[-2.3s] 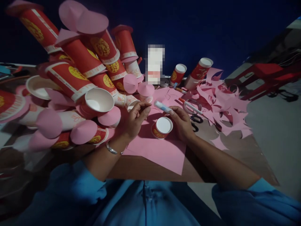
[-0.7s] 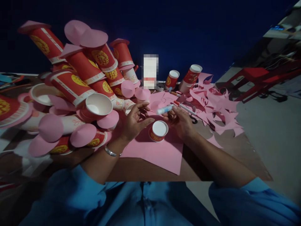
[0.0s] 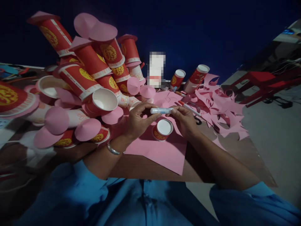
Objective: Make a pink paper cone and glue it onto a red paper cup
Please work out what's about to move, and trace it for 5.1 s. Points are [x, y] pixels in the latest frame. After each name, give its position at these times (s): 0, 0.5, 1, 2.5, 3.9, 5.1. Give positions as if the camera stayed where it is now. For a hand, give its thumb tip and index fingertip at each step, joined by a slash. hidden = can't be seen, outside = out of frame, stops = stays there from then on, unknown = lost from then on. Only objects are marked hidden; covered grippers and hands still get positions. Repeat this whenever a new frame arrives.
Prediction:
white and blue glue tube: [161, 110] [162, 111] [161, 111] [179, 115] stops
red paper cup: [163, 130] [163, 130] [163, 130] [157, 121] [159, 124] [160, 126]
left hand: [162, 113]/[158, 110] [162, 113]/[158, 109] [161, 111]/[153, 111] [158, 129]/[157, 114] [158, 130]/[161, 116] [157, 132]/[162, 118]
right hand: [170, 110]/[170, 112] [172, 110]/[168, 109] [170, 114]/[169, 110] [175, 115]/[177, 114] stops

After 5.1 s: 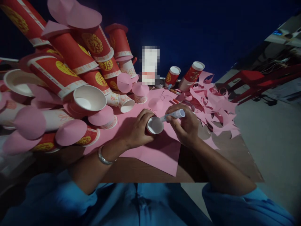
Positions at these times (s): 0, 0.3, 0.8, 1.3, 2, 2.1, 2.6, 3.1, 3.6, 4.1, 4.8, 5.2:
right hand: [168, 116]/[169, 115] [166, 114]/[168, 114] [168, 114]/[170, 114] [166, 112]/[169, 114] [166, 113]/[169, 114] [166, 112]/[169, 113] [167, 110]/[170, 112] [166, 111]/[169, 112] [170, 111]/[172, 112] [164, 112]/[167, 112] stops

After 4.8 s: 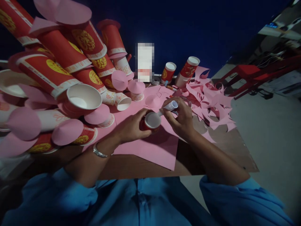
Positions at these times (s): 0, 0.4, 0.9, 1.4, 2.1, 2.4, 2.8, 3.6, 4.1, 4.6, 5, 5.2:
white and blue glue tube: [168, 108] [169, 106] [168, 105] [169, 107] [167, 105] [167, 105] [171, 106] [170, 107] [175, 109] [171, 109] stops
left hand: [151, 132]/[154, 114] [151, 131]/[154, 113] [153, 132]/[153, 113] [152, 130]/[150, 112] [151, 129]/[151, 112] [153, 132]/[155, 112] [153, 130]/[150, 110] [154, 127]/[149, 110] [156, 134]/[154, 111] [153, 132]/[153, 113] [152, 133]/[155, 115] [156, 137]/[154, 114]
right hand: [160, 108]/[164, 109] [159, 107]/[163, 108] [160, 106]/[164, 107] [160, 108]/[163, 108] [158, 107]/[161, 107] [157, 107]/[161, 107] [162, 106]/[166, 108] [166, 105]/[169, 105] [169, 106]/[172, 108] [163, 109]/[166, 110] [160, 108]/[166, 109] [160, 108]/[167, 109]

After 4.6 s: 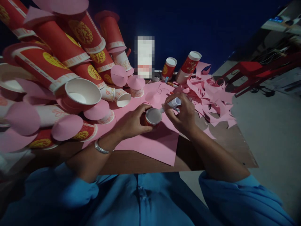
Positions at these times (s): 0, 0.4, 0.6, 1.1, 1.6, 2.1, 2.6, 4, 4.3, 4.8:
white and blue glue tube: [171, 105] [171, 104] [170, 104] [170, 105] [173, 104] [171, 106] [168, 105] [156, 106] [150, 106] [158, 97]
red paper cup: [152, 118] [151, 119] [151, 120] [151, 119] [155, 120] [153, 122] stops
left hand: [153, 128]/[153, 110] [152, 129]/[155, 112] [156, 133]/[154, 111] [152, 129]/[152, 110] [156, 135]/[153, 109] [152, 133]/[156, 115] [156, 132]/[155, 119] [155, 132]/[159, 116] [152, 132]/[157, 119] [155, 130]/[157, 117]
right hand: [163, 105]/[166, 106] [161, 103]/[166, 104] [160, 103]/[167, 105] [161, 105]/[166, 106] [164, 103]/[168, 104] [163, 105]/[167, 106] [160, 104]/[163, 105] [147, 109]/[150, 107] [141, 111]/[143, 107] [146, 102]/[150, 100]

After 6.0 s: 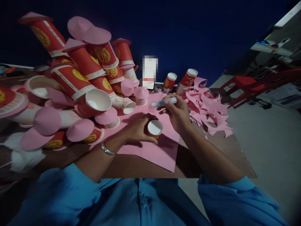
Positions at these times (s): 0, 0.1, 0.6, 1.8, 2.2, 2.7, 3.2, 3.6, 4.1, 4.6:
white and blue glue tube: [164, 102] [167, 102] [150, 110] [149, 110] [149, 111] [150, 111] [156, 105] [176, 113] hidden hidden
red paper cup: [154, 130] [154, 130] [154, 131] [154, 131] [154, 131] [154, 131] [154, 131] [154, 131] [154, 131] [152, 138]
left hand: [156, 143]/[157, 121] [156, 137]/[155, 116] [154, 112]/[152, 108] [149, 112]/[147, 109] [149, 113]/[148, 110] [150, 113]/[149, 111] [148, 113]/[145, 102] [155, 141]/[158, 112] [155, 141]/[158, 119] [150, 130]/[153, 112]
right hand: [162, 99]/[165, 101] [167, 99]/[167, 100] [156, 104]/[153, 109] [156, 112]/[157, 106] [157, 111]/[157, 108] [156, 113]/[155, 110] [161, 107]/[162, 105] [179, 112]/[179, 111] [164, 113]/[160, 104] [153, 110]/[152, 100]

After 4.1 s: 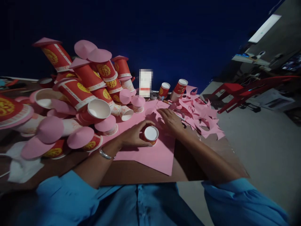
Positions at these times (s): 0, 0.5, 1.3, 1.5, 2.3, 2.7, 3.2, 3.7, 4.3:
red paper cup: [150, 136] [149, 142] stops
pink paper cone: [151, 114] [150, 113] [148, 112] [145, 107] [150, 131] stops
left hand: [152, 146]/[155, 125] [147, 135]/[149, 118] [145, 114]/[143, 116] [142, 112]/[137, 116] [147, 126]/[138, 131] [148, 131]/[141, 132] stops
right hand: [160, 119]/[156, 111] [149, 117]/[148, 107] [148, 118]/[143, 103] [149, 115]/[150, 98] [159, 128]/[163, 133] [158, 130]/[162, 135] stops

